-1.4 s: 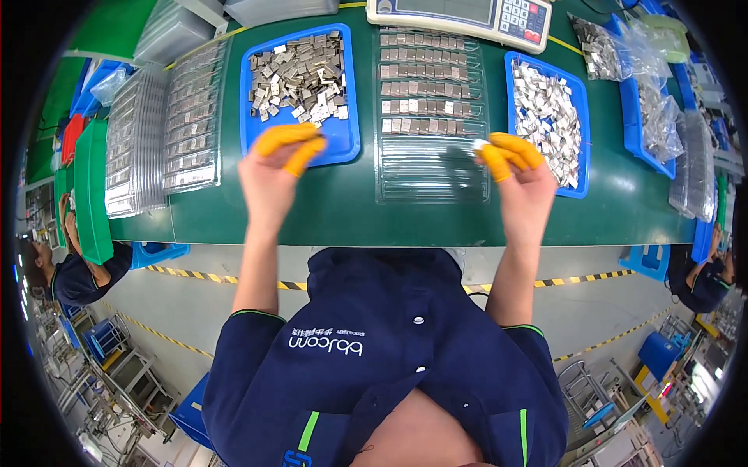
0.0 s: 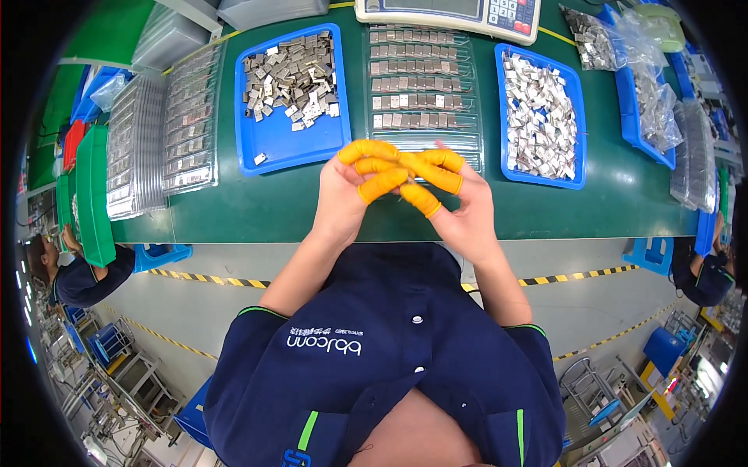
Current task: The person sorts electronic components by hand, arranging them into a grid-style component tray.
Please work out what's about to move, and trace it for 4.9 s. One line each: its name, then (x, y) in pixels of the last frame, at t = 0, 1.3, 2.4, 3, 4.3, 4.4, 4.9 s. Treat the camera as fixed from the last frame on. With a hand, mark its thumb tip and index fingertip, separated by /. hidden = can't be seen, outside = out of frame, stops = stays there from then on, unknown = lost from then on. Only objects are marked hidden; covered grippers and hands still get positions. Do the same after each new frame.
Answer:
small metal connector shell: hidden (453, 154) (460, 125) hidden (455, 120) stops
small metal connector shell: (261, 158) (261, 158) (261, 158) (261, 158) hidden hidden (367, 123)
left hand: (399, 171)/(389, 154) (448, 157)/(448, 156) (451, 123)/(454, 127) (462, 177)/(456, 129) (264, 159)/(253, 152) (260, 159)/(251, 157) (363, 139)/(369, 114)
right hand: (405, 195)/(405, 169) (462, 179)/(460, 166) (477, 138)/(482, 123) (479, 132)/(477, 121) (566, 136)/(569, 128) (586, 146)/(586, 133) (464, 144)/(465, 121)

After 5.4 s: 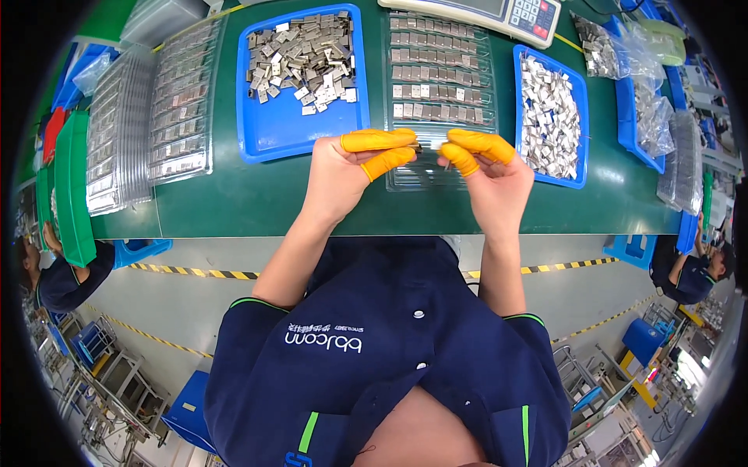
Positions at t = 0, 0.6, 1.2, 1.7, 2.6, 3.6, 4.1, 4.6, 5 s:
small metal connector shell: (416, 147) (416, 151) (419, 181) (400, 154) (403, 138) (395, 129) stops
white plastic connector insert: (443, 149) (427, 151) (425, 184) hidden hidden hidden hidden hidden hidden
small metal connector shell: hidden hidden hidden hidden hidden (303, 114) (316, 95) (422, 123) (445, 138)
white plastic connector insert: hidden hidden hidden hidden hidden hidden hidden (573, 135) (461, 141)
left hand: (403, 156)/(407, 138) (402, 159)/(404, 142) (407, 188)/(412, 168) (395, 158)/(396, 156) (369, 138)/(380, 142) (305, 121)/(295, 110) (315, 109)/(305, 95) (412, 133)/(410, 111) (436, 151)/(434, 128)
right hand: (449, 152)/(451, 135) (439, 158)/(441, 143) (421, 195)/(422, 172) (420, 169)/(414, 147) (421, 154)/(422, 141) (538, 139)/(546, 127) (525, 138)/(538, 134) (571, 152)/(580, 143) (474, 151)/(479, 135)

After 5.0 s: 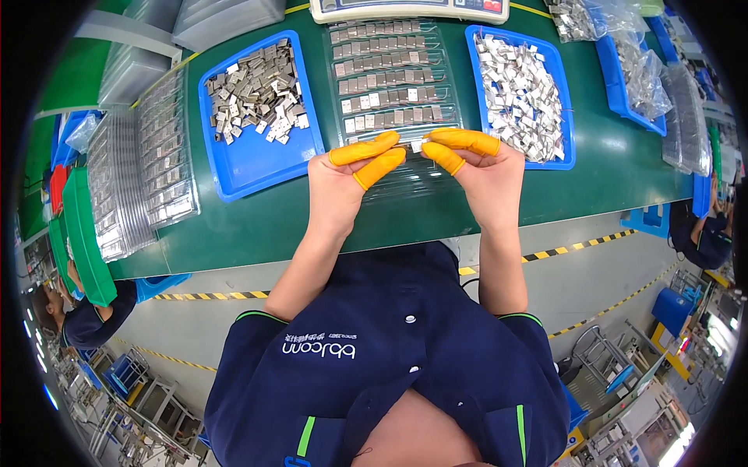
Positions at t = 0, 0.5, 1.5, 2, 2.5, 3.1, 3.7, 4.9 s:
small metal connector shell: (401, 145) (405, 173) (363, 145) stops
white plastic connector insert: (417, 145) (416, 181) hidden hidden hidden hidden hidden hidden
small metal connector shell: hidden hidden hidden hidden hidden (275, 134) (384, 130) (379, 146)
white plastic connector insert: hidden hidden hidden hidden hidden hidden (434, 121) (388, 152)
left hand: (393, 161)/(389, 136) (389, 179)/(393, 159) (261, 176)/(256, 160) (273, 145)/(255, 137) (275, 146)/(262, 138) (273, 146)/(266, 134) (374, 148)/(370, 125) (368, 154)/(365, 135)
right hand: (433, 153)/(436, 134) (416, 191)/(412, 163) (383, 156)/(376, 147) (526, 137)/(536, 124) (532, 131)/(542, 114) (524, 124)/(529, 112) (426, 132)/(436, 106) (398, 159)/(394, 140)

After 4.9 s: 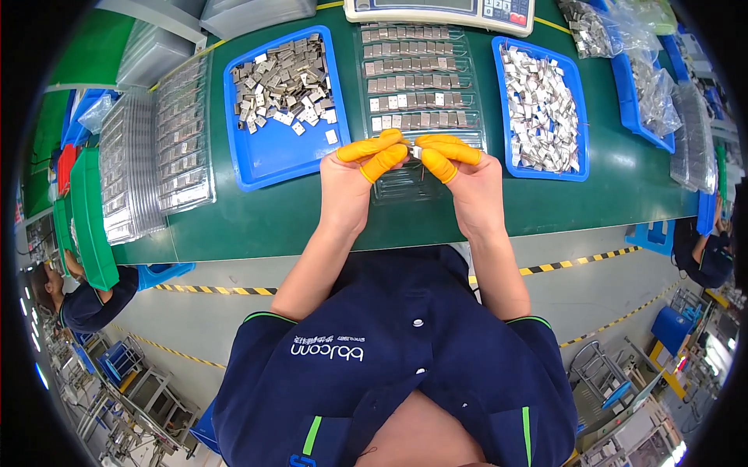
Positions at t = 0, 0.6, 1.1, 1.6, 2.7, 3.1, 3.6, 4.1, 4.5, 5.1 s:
small metal connector shell: (407, 146) (413, 152) (412, 157) (417, 146) (403, 182) (388, 190) (389, 175) (402, 140) (403, 153) (405, 174)
left hand: (396, 152)/(393, 134) (407, 168)/(401, 146) (393, 159)/(400, 141) (408, 163)/(410, 138) (395, 183)/(400, 174) (377, 184)/(382, 178) (379, 173)/(385, 168) (290, 138)/(299, 129) (309, 150)/(317, 142) (390, 180)/(398, 178)
right hand: (425, 160)/(422, 141) (426, 158)/(428, 143) (427, 166)/(422, 145) (424, 163)/(428, 145) (411, 180)/(414, 171) (418, 179)/(413, 172) (406, 176)/(405, 167) (415, 130)/(415, 112) (372, 121)/(374, 106) (409, 182)/(413, 164)

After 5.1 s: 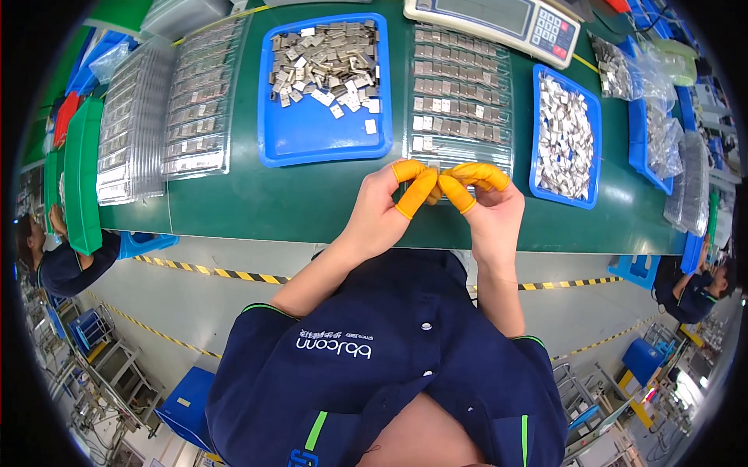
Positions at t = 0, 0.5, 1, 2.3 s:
small metal connector shell: (439, 177) (429, 184) (436, 145) (436, 145)
left hand: (428, 180)/(433, 180) (428, 191)/(431, 197) (324, 117)/(312, 103) (312, 109)/(314, 90)
right hand: (447, 186)/(453, 169) (447, 199)/(447, 186) (461, 158)/(467, 145) (578, 164)/(591, 155)

